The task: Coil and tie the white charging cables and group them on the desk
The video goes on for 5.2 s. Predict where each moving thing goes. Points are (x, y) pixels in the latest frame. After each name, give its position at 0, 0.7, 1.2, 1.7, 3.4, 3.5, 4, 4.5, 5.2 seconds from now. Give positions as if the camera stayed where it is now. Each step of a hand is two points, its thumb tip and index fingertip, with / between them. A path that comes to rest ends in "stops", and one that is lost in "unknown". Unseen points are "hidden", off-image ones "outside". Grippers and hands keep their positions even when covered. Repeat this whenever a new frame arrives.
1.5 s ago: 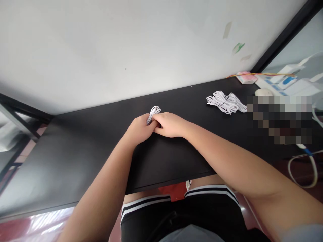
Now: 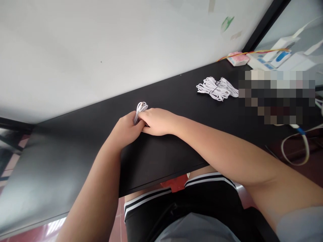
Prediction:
white charging cable: (139, 113) (140, 110) (128, 103) (131, 106) (135, 107) (135, 107) (137, 109) (127, 105) (134, 108)
thin white twist tie: hidden hidden hidden hidden hidden (127, 105) (133, 84) (131, 103) hidden
left hand: (143, 121)/(140, 125) (144, 118)/(141, 123) (134, 103)/(138, 109) (130, 103)/(138, 111) (138, 104)/(140, 117) (139, 105)/(141, 117) (144, 111)/(138, 120) (132, 103)/(135, 114) (133, 103)/(141, 116)
right hand: (142, 127)/(142, 124) (144, 125)/(144, 125) (137, 115)/(137, 109) (135, 111)/(137, 109) (141, 110)/(145, 111) (141, 108)/(144, 110) (147, 91)/(151, 95) (146, 108)/(148, 109) (134, 107)/(137, 108)

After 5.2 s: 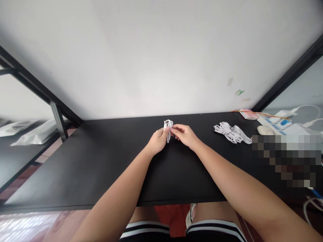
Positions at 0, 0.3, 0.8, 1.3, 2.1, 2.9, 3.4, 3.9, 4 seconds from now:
left hand: (170, 127)/(169, 137) (170, 128)/(168, 134) (169, 128)/(170, 134) (167, 128)/(168, 133) (155, 122)/(158, 126) (159, 126)/(166, 127) (157, 124)/(159, 130) (166, 124)/(162, 133) (167, 124)/(162, 133)
right hand: (170, 130)/(169, 131) (171, 128)/(171, 130) (173, 129)/(170, 129) (174, 126)/(173, 126) (187, 116)/(187, 115) (181, 119)/(181, 119) (184, 116)/(179, 122) (178, 120)/(178, 126) (177, 122)/(177, 126)

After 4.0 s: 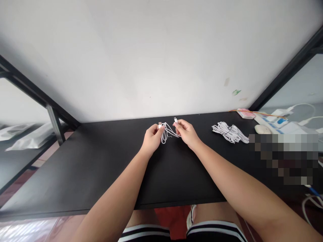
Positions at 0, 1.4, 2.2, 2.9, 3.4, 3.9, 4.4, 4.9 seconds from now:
left hand: (165, 126)/(160, 134) (164, 127)/(166, 136) (170, 134)/(164, 138) (171, 133)/(166, 139) (172, 133)/(166, 139) (173, 133)/(167, 140) (173, 134)/(167, 140) (175, 136)/(169, 141)
right hand: (175, 123)/(175, 127) (165, 138)/(172, 141) (166, 140)/(171, 143) (166, 141)/(170, 143) (166, 139)/(169, 143) stops

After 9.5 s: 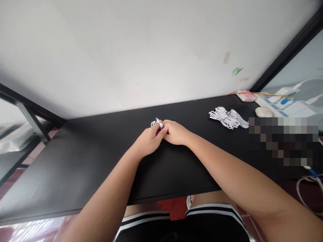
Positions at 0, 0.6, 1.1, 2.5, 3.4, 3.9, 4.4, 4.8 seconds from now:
white charging cable: (157, 124) (157, 124) (158, 125) (154, 127) (154, 125) (158, 133) stops
left hand: (168, 128)/(164, 135) (168, 128)/(163, 135) (169, 129)/(163, 136) (150, 113)/(153, 122) (113, 110)/(124, 121) (145, 113)/(152, 115) (149, 114)/(152, 117) (147, 113)/(152, 112)
right hand: (161, 133)/(159, 134) (161, 134)/(160, 134) (161, 134)/(160, 135) (159, 124)/(163, 127) (205, 93)/(194, 100) (174, 105)/(173, 109) (170, 108)/(172, 111) (169, 109)/(170, 111)

